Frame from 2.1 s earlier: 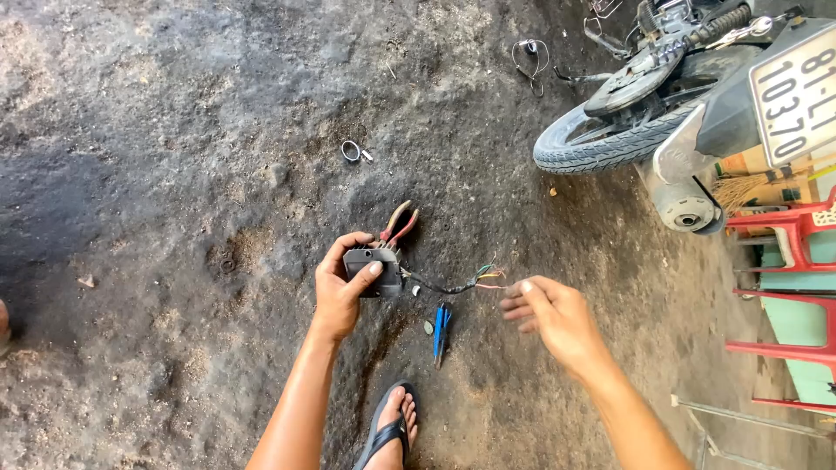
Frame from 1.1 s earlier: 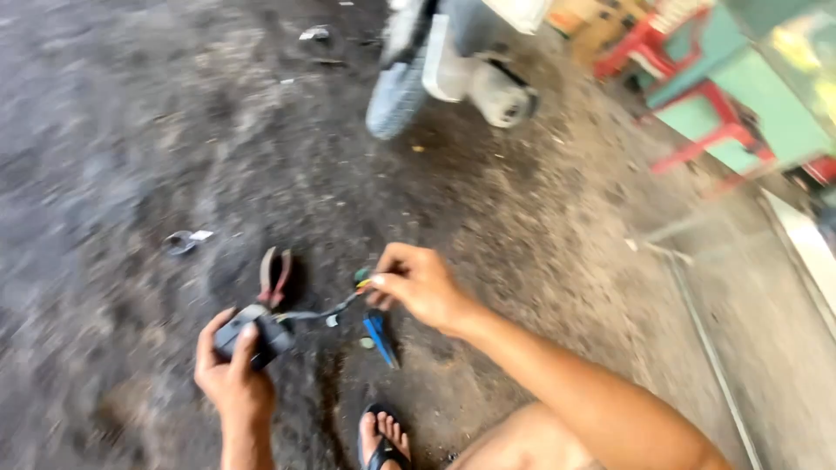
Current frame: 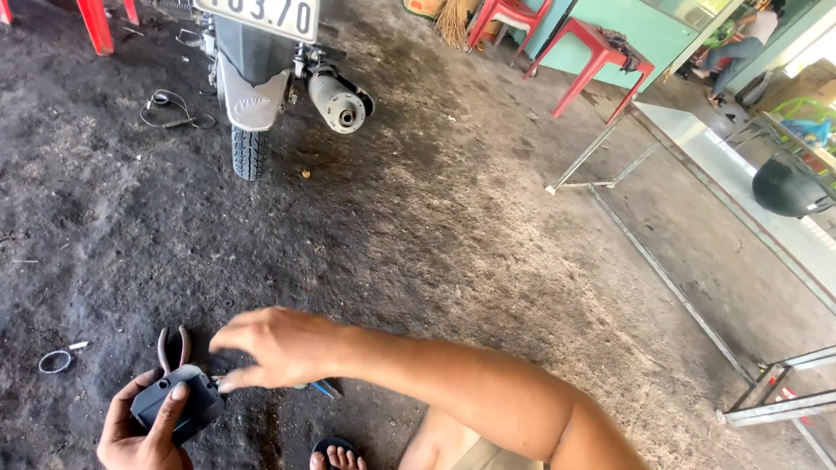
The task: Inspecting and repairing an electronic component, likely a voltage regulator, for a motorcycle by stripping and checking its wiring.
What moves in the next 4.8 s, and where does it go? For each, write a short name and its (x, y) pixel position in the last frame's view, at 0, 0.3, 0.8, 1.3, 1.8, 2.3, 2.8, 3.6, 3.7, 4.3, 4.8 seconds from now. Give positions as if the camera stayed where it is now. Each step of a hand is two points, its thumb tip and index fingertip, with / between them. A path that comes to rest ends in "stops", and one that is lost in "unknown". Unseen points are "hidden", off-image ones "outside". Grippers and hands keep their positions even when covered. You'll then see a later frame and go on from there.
dark grey voltage regulator with wires: (179, 403) (170, 394) (271, 348) (370, 332) (370, 336) (367, 342) stops
left hand: (184, 388)/(158, 378) (173, 378)/(148, 368) (249, 329)/(258, 309) (350, 301)/(368, 297) (353, 308)/(367, 305) (361, 312)/(373, 313) (352, 313)/(375, 311) (344, 313)/(366, 309) stops
right hand: (226, 390)/(218, 350) (221, 382)/(223, 365) (314, 343)/(309, 323) (414, 342)/(411, 328) (403, 341)/(408, 330) (400, 354)/(403, 343) (399, 376)/(399, 349) (404, 363)/(402, 347) (404, 360)/(402, 344) (404, 357)/(395, 339) (405, 355)/(406, 340)

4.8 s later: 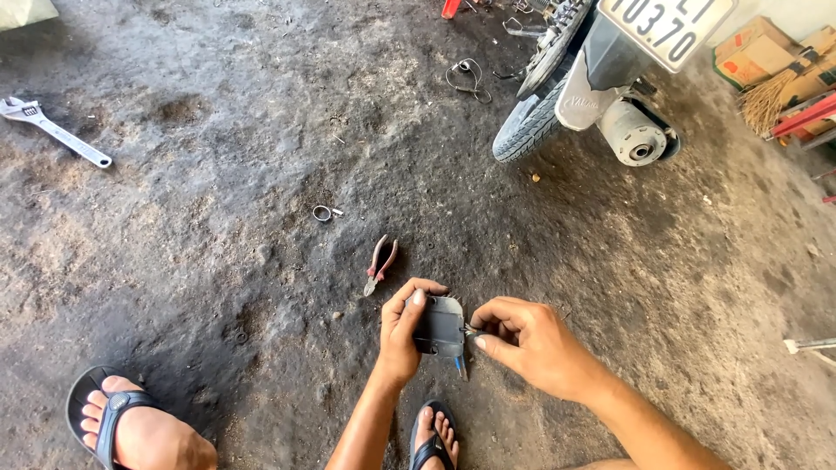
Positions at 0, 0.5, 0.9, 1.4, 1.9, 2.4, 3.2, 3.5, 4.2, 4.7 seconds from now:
dark grey voltage regulator with wires: (439, 326) (453, 321) (457, 323) (458, 325) (456, 325) (461, 325) (438, 314) (378, 307) (396, 311) (394, 309)
blue utility knife: (460, 364) (460, 364) (460, 364) (460, 364) (460, 364) (460, 364) (460, 364) (460, 364) (469, 332) (492, 310)
left hand: (425, 294)/(441, 294) (440, 326)/(452, 286) (460, 341)/(448, 265) (463, 343)/(452, 264) (425, 309)/(453, 262) (380, 290)/(449, 250) (441, 324)/(440, 266) (329, 282)/(379, 268) (338, 285)/(399, 275) (326, 286)/(392, 270)
right hand: (479, 343)/(479, 328) (500, 335)/(494, 322) (504, 337)/(501, 326) (504, 340)/(500, 332) (504, 342)/(498, 334) (514, 333)/(501, 330) (483, 338)/(485, 321) (547, 256)/(548, 257) (470, 347)/(476, 352) (501, 284)/(496, 247)

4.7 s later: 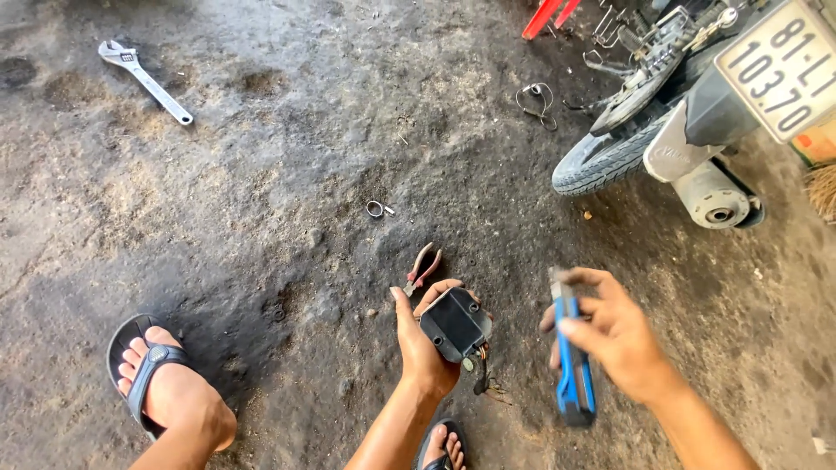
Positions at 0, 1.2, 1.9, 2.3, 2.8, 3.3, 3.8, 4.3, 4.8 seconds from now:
dark grey voltage regulator with wires: (455, 325) (458, 340) (450, 330) (461, 335) (459, 332) (460, 334) (459, 332) (474, 330) (466, 326)
blue utility knife: (571, 352) hidden (512, 370) (513, 388) (501, 392) (497, 391) (496, 389) (524, 418) (520, 417)
left hand: (391, 287)/(459, 285) (408, 319)/(449, 304) (385, 293)/(448, 287) (394, 283)/(472, 295) (395, 284)/(470, 292) (397, 290)/(467, 296) (396, 285)/(469, 293) (426, 291)/(495, 303) (419, 285)/(484, 292)
right hand: (569, 323)/(568, 284) (495, 376)/(486, 314) (501, 370)/(497, 325) (502, 389)/(499, 368) (498, 399)/(501, 354) (495, 396)/(498, 355) (487, 388)/(488, 353) (498, 380)/(494, 369) (479, 388)/(486, 377)

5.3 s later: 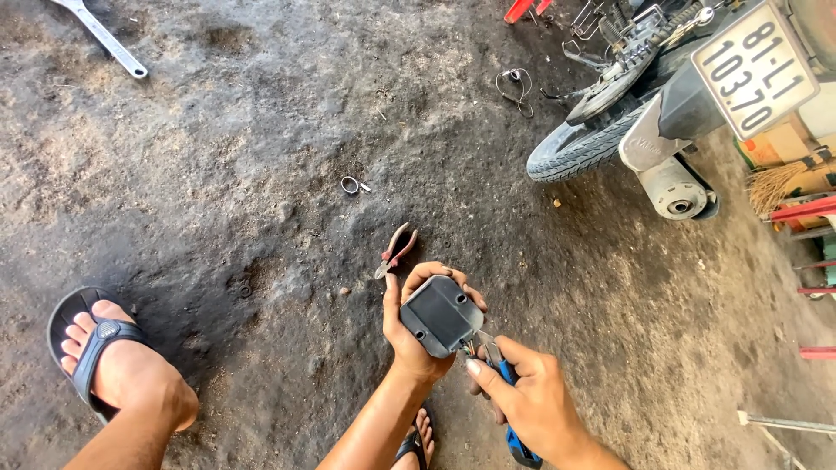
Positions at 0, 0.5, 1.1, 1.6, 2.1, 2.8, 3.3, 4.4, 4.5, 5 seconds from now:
dark grey voltage regulator with wires: (441, 316) (448, 319) (435, 315) (415, 297) (445, 321) (456, 330) (446, 326) (449, 331) (450, 332) (430, 319)
blue utility knife: (509, 396) (511, 397) (516, 386) (549, 363) (511, 385) (515, 377) (509, 380) (500, 385) stops
left hand: (387, 274)/(444, 276) (415, 282)/(459, 278) (402, 282)/(436, 268) (389, 275)/(416, 257) (409, 295)/(447, 281) (429, 320)/(465, 295) (416, 301)/(457, 289) (419, 311)/(461, 296) (420, 315)/(462, 300) (397, 299)/(431, 278)
right hand: (474, 365)/(478, 375) (475, 371)/(476, 376) (477, 358)/(471, 354) (520, 334)/(506, 326) (476, 345)/(473, 341) (485, 341)/(484, 339) (475, 355)/(477, 355) (474, 350)/(477, 341) (471, 349)/(476, 341) (469, 347)/(468, 338)

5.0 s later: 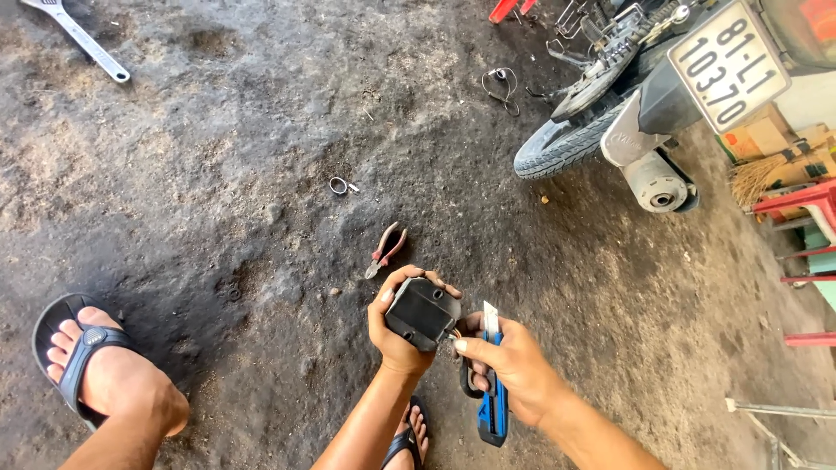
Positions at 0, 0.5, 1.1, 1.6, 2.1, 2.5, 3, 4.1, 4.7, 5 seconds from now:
dark grey voltage regulator with wires: (422, 313) (421, 311) (425, 315) (428, 308) (482, 335) (492, 336) (484, 339) (479, 372) (478, 380) (477, 373)
blue utility knife: (492, 376) (488, 380) (494, 378) (504, 368) (534, 351) (560, 336) (551, 357) hidden hidden hidden
left hand: (388, 294)/(422, 273) (386, 293)/(416, 269) (383, 294)/(420, 271) (387, 286)/(425, 264) (490, 347)/(488, 305) (501, 333)/(485, 295) (500, 344)/(487, 292) (489, 382)/(509, 313) (488, 390)/(521, 321) (494, 387)/(513, 314)
right hand: (460, 341)/(459, 332) (457, 346)/(459, 336) (464, 348)/(465, 338) (465, 344)/(466, 337) (517, 315)/(515, 288) (515, 319)/(520, 294) (518, 316)/(512, 305) (510, 359)/(510, 346) (511, 367)/(515, 356) (513, 360)/(521, 349)

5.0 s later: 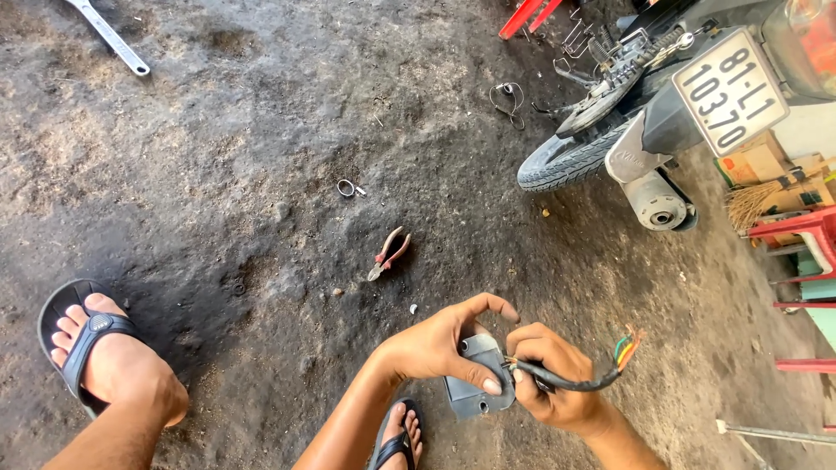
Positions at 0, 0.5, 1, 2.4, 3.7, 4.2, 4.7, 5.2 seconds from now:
dark grey voltage regulator with wires: (478, 377) (474, 371) (470, 373) (467, 368) (470, 354) (474, 345) (459, 322) (445, 316)
blue utility knife: hidden hidden hidden hidden hidden (514, 389) (540, 407) (514, 394)
left hand: (495, 391)/(515, 321) (491, 385)/(507, 311) (488, 387)/(508, 313) (482, 383)/(503, 310) (487, 358)/(481, 314) (498, 344)/(492, 318) (475, 305)/(467, 294) (454, 288)/(445, 284)
right hand: (513, 367)/(522, 356) (512, 363)/(524, 351) (506, 369)/(512, 353) (499, 365)/(505, 351) (504, 370)/(505, 340) (506, 352)/(509, 331) (531, 311)/(517, 300) (506, 301)/(486, 327)

